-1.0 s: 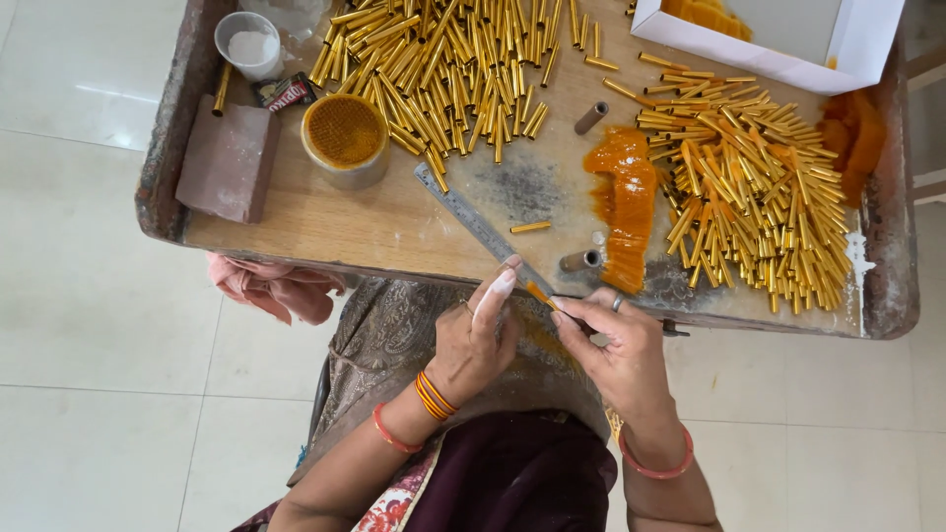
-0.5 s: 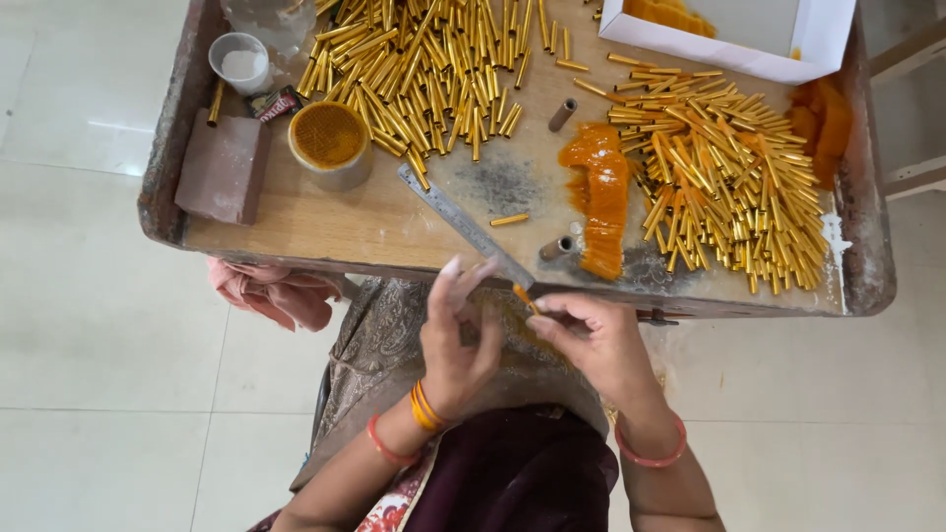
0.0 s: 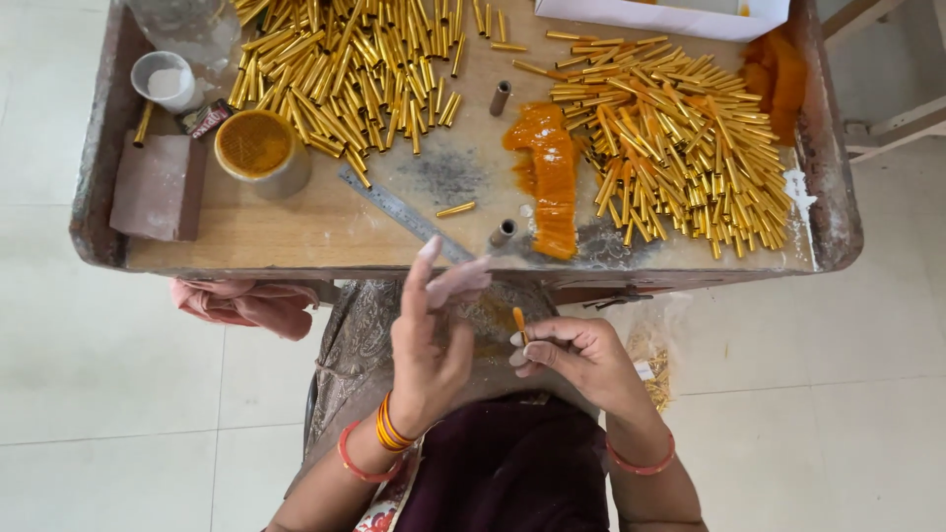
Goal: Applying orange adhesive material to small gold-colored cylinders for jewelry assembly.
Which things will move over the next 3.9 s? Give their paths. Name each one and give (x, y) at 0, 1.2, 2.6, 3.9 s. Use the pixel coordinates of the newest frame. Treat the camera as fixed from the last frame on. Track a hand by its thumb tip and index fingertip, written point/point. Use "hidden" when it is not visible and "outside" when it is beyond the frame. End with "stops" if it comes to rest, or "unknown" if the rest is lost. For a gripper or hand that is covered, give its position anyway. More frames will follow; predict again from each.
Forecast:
left hand: (459, 324)/(442, 244) (454, 325)/(484, 251) (524, 338)/(534, 330) (528, 346)/(540, 321)
right hand: (532, 349)/(520, 342) (526, 350)/(526, 334) (548, 332)/(550, 317) (572, 307)/(566, 310)

